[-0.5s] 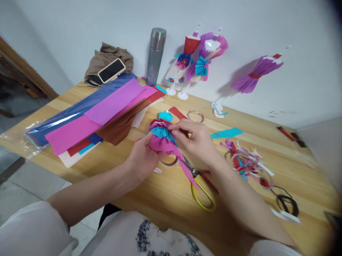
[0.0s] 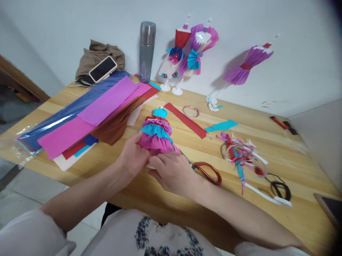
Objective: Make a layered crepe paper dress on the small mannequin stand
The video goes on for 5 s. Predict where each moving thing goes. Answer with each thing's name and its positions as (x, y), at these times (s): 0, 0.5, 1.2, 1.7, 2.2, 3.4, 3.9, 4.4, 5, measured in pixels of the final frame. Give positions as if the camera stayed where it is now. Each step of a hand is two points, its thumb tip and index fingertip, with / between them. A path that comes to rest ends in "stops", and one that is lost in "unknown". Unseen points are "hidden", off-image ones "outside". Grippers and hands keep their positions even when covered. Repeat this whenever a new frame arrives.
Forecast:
small mannequin with layered crepe paper dress: (157, 130) (162, 124) (161, 130) stops
left hand: (145, 131)/(154, 124) (145, 123)/(155, 118) (152, 129)/(156, 127) (161, 135)/(162, 131) (162, 135)/(162, 129) (156, 131)/(158, 128) (156, 131)/(158, 129) (157, 133)/(158, 131) (157, 135)/(156, 133)
right hand: (154, 167)/(153, 167) (155, 159)/(154, 164) (162, 174)/(167, 183) (163, 131)/(163, 133) (167, 131)/(164, 134) (171, 127)/(160, 130) (171, 126)/(160, 131) (168, 123)/(156, 128) (165, 124)/(153, 128)

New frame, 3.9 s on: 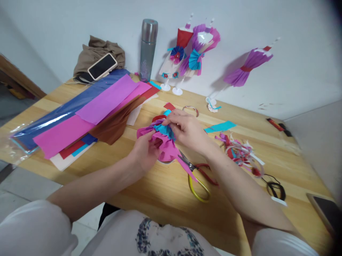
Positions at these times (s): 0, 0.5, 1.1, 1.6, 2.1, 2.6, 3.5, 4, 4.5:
small mannequin with layered crepe paper dress: (161, 128) (160, 129) (160, 129) (161, 129) (160, 128) (161, 129) (153, 126) (155, 110) hidden
narrow pink crepe paper strip: (186, 167) (186, 167) (186, 167) (186, 167) (186, 167) (186, 167) (186, 167) (182, 117) (172, 114)
left hand: (157, 131)/(159, 129) (158, 133)/(159, 131) (158, 135)/(157, 133) (155, 132)/(156, 130) (153, 128)/(157, 126) (149, 127)/(154, 128) (137, 137)/(145, 129) (152, 140)/(150, 135) unknown
right hand: (172, 126)/(161, 131) (169, 123)/(157, 128) (166, 124)/(153, 128) (172, 123)/(159, 127) (175, 129)/(164, 129) (177, 142)/(168, 145) (146, 161)/(143, 164) (148, 155)/(144, 152) (171, 121)/(169, 103)

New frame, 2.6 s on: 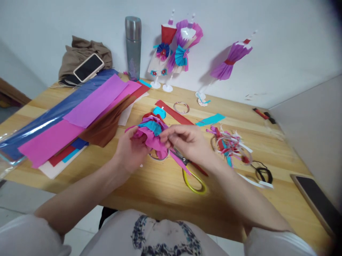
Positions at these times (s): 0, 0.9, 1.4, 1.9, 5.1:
small mannequin with layered crepe paper dress: (151, 127) (144, 124) (145, 108) hidden (146, 87)
narrow pink crepe paper strip: (180, 161) (180, 161) (172, 114) (161, 111) hidden
left hand: (139, 127)/(144, 127) (127, 137)/(134, 128) (144, 139)/(141, 134) unknown
right hand: (167, 138)/(159, 142) (140, 161)/(137, 164) (141, 154)/(137, 152) (162, 118)/(159, 101) (163, 129)/(161, 132)

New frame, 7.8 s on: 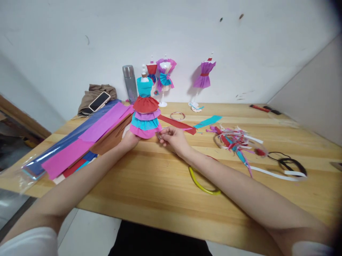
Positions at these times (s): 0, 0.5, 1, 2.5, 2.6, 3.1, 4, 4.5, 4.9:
right hand: (158, 136)/(161, 134) (157, 132)/(165, 128) (157, 131)/(163, 128) unknown

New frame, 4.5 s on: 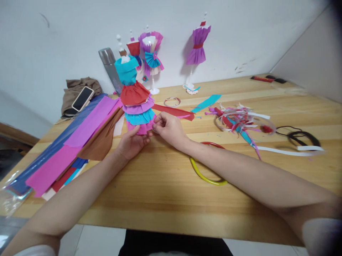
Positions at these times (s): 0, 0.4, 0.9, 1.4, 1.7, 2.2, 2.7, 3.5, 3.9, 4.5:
right hand: (156, 125)/(155, 125) (152, 126)/(156, 124) (151, 123)/(157, 126) (154, 122)/(158, 123) (153, 125)/(160, 124) (153, 125)/(158, 120) (155, 126)/(158, 118) (154, 128)/(155, 121) (153, 125)/(156, 119) (154, 127)/(158, 120)

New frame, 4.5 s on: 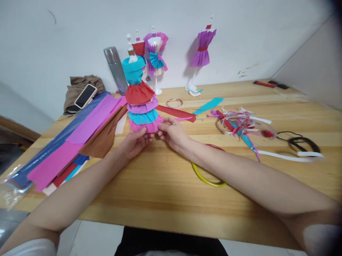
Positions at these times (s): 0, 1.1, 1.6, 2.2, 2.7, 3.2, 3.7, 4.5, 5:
right hand: (156, 127)/(161, 120) (156, 125)/(160, 124) (152, 130)/(157, 123) (155, 129)/(161, 121) (156, 127)/(161, 129) (156, 127)/(160, 130) (156, 128)/(158, 131) (158, 132)/(160, 133) (156, 128)/(162, 134)

